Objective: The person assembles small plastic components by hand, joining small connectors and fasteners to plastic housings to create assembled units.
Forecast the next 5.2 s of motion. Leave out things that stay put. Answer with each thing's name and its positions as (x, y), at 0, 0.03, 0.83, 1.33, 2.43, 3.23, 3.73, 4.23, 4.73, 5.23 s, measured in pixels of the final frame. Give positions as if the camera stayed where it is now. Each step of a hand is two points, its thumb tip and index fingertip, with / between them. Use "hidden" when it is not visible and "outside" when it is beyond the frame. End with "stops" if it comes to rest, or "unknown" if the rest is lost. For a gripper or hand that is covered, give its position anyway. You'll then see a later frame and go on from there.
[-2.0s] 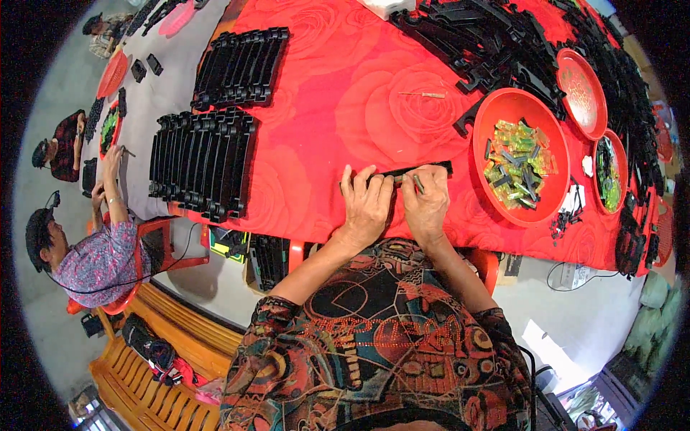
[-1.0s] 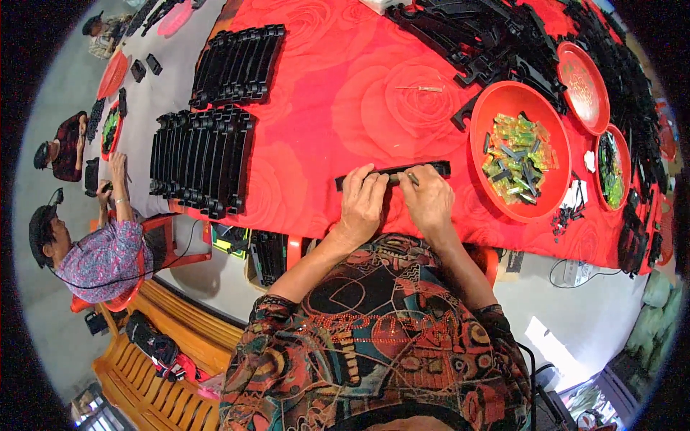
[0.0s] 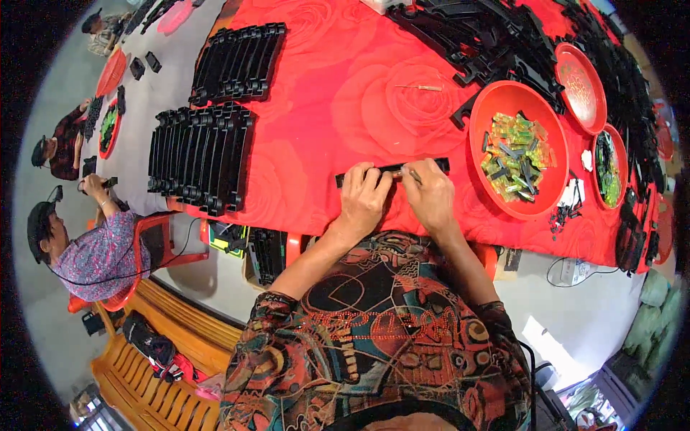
small metal hand tool: (415, 177) (415, 179) (447, 196) (412, 198) (435, 193) hidden hidden hidden hidden hidden
left hand: (385, 186)/(387, 172) (385, 186)/(386, 172) (350, 173)/(349, 165) (366, 134)/(365, 129) (366, 195)/(364, 172) (366, 188)/(361, 171) (367, 186)/(364, 170) (366, 187)/(361, 173) (375, 191)/(384, 179) (374, 189)/(380, 183)
right hand: (403, 174)/(407, 169) (405, 176)/(407, 170) (435, 184)/(432, 184) (408, 199)/(416, 198) (452, 175)/(425, 181) (402, 149)/(379, 154) (402, 152)/(381, 158) (430, 150)/(406, 153) (416, 156)/(396, 160) (418, 156)/(400, 160)

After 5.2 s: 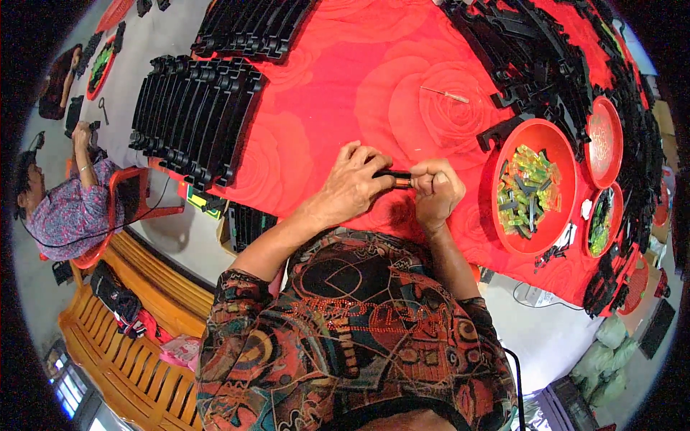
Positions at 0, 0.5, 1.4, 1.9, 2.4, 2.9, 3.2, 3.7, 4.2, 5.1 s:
small translucent green connector: hidden hidden hidden hidden hidden (398, 161) (392, 133) (413, 129) (433, 126) (433, 126)
left hand: (381, 188)/(389, 183) (378, 188)/(387, 182) (503, 162)/(513, 161) (511, 146)/(517, 139) (528, 148)/(533, 142) (391, 166)/(386, 157) (384, 134)/(379, 127) (432, 126)/(433, 116) (506, 172)/(504, 166) (518, 161)/(524, 155)
right hand: (438, 171)/(417, 167) (428, 179)/(409, 174) (388, 211)/(399, 214) (382, 208)/(393, 206) (388, 210)/(397, 209) (394, 206)/(403, 212) (395, 205)/(404, 211) (391, 206)/(400, 211) (385, 211)/(394, 201) (390, 209)/(398, 204)

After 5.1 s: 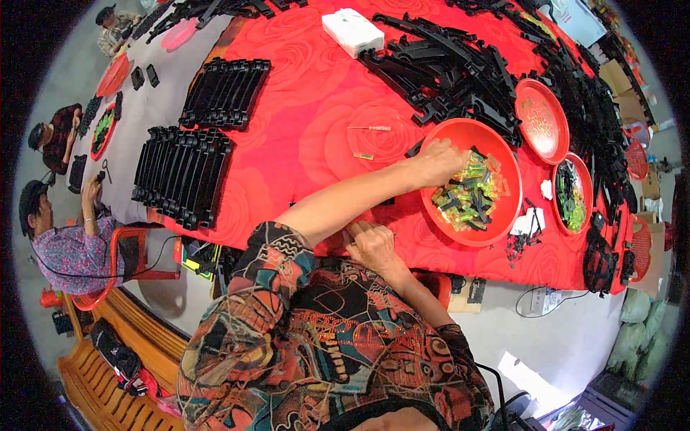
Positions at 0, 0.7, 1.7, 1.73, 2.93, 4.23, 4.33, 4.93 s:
small metal hand tool: hidden (398, 248) (381, 205) (379, 206) (366, 216) (368, 220) (369, 219) (380, 209)
small dark plastic insert: hidden (378, 241) (349, 205) (348, 206) hidden hidden hidden hidden
left hand: (453, 166)/(458, 159) (375, 235)/(373, 240) (319, 217)/(315, 201) (319, 217)/(315, 201) (337, 214)/(331, 202) (336, 213)/(329, 203) (337, 212)/(330, 203) (338, 207)/(334, 194)
right hand: (348, 239)/(354, 232) (382, 244)/(386, 235) (360, 201)/(365, 207) (358, 202)/(364, 208) (354, 211)/(364, 213) (356, 212)/(364, 214) (358, 211)/(366, 212) (406, 187)/(396, 176)

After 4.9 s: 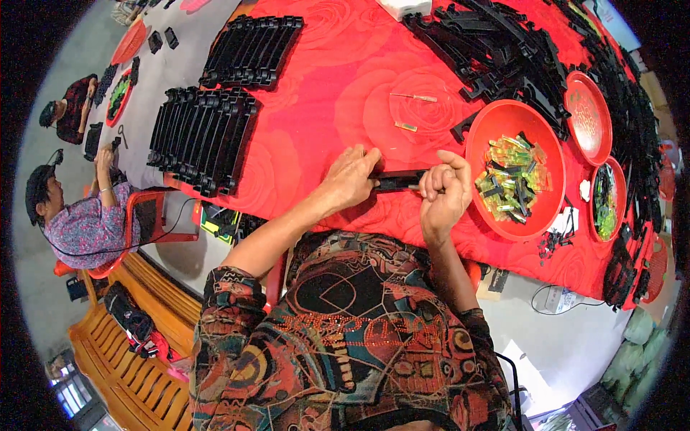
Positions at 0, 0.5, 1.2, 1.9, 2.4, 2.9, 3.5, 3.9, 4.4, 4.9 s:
long black plastic housing: (390, 181) (386, 179) (384, 179) (391, 179) (374, 181) (306, 57) (295, 48) (295, 54) stops
long black plastic housing: hidden hidden hidden hidden hidden hidden hidden hidden (443, 41) (407, 59)
small metal hand tool: (420, 187) (410, 181) (402, 180) (407, 180) (417, 217) (414, 215) stops
left hand: (372, 178)/(369, 165) (384, 182)/(372, 172) (388, 182)/(374, 168) (386, 179)/(372, 168) (365, 190)/(360, 173) (308, 67)/(299, 63) (292, 59)/(282, 56) (359, 56)/(359, 46) (444, 55)/(454, 51) (416, 69)/(413, 58)
right hand: (451, 167)/(442, 153) (436, 158)/(425, 151) (427, 162)/(415, 162) (426, 162)/(416, 160) (433, 201)/(423, 197) (418, 202)/(409, 199) (415, 199)/(406, 196) (419, 181)/(411, 181) (412, 187)/(403, 183) (412, 185)/(404, 183)

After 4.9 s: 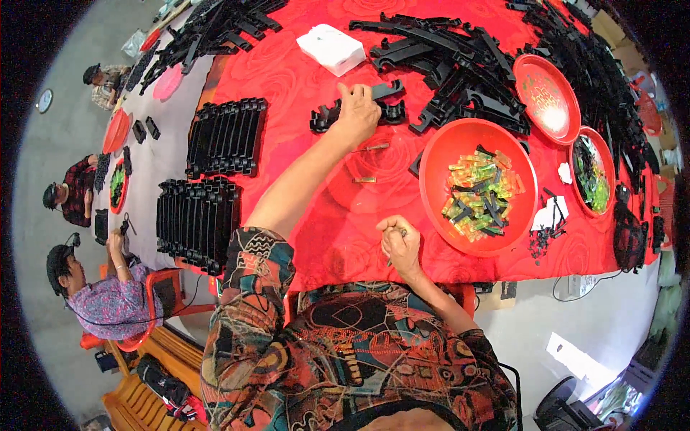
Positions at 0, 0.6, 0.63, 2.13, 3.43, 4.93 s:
long black plastic housing: (358, 110) (347, 113) (348, 113) (339, 227) (346, 233) (346, 231)
long black plastic housing: (372, 94) (357, 97) (357, 97) (343, 98) stops
small translucent green connector: (365, 179) (365, 179) (365, 179) (365, 179) (351, 229) (344, 232)
left hand: (369, 117)/(363, 107) (347, 130)/(345, 122) (347, 131)/(345, 124) (334, 236)/(331, 232) (333, 241)/(327, 235) (339, 238)/(331, 222)
right hand: (388, 229)/(380, 228) (392, 222)/(384, 223) (392, 222)/(384, 223) (403, 218)/(395, 217) (367, 229)/(366, 221) (356, 237)/(357, 226)

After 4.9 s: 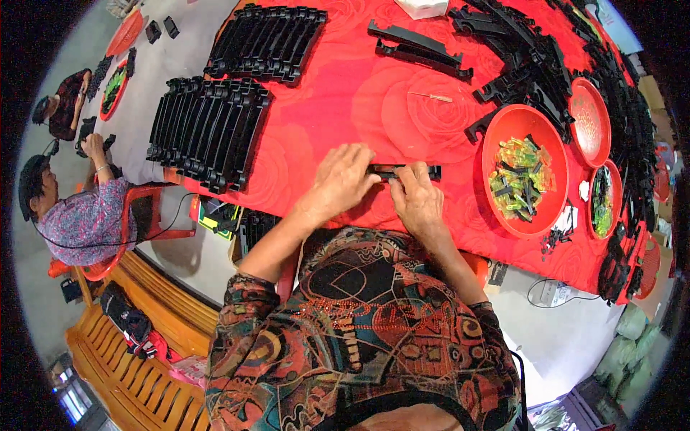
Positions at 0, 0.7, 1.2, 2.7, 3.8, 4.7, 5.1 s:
long black plastic housing: (385, 172) (382, 173) (379, 172) (385, 180) (381, 184) (386, 187) (387, 187)
left hand: (376, 177)/(372, 158) (368, 193)/(365, 172) (367, 192)/(365, 172) (384, 179)/(373, 172) (371, 187)/(362, 178) (366, 189)/(366, 180) (376, 193)/(372, 186)
right hand: (393, 181)/(397, 171) (398, 181)/(399, 175) (397, 180)/(398, 169) (396, 191)/(398, 177) (394, 196)/(387, 184) (407, 197)/(398, 184) (407, 198)/(400, 185)

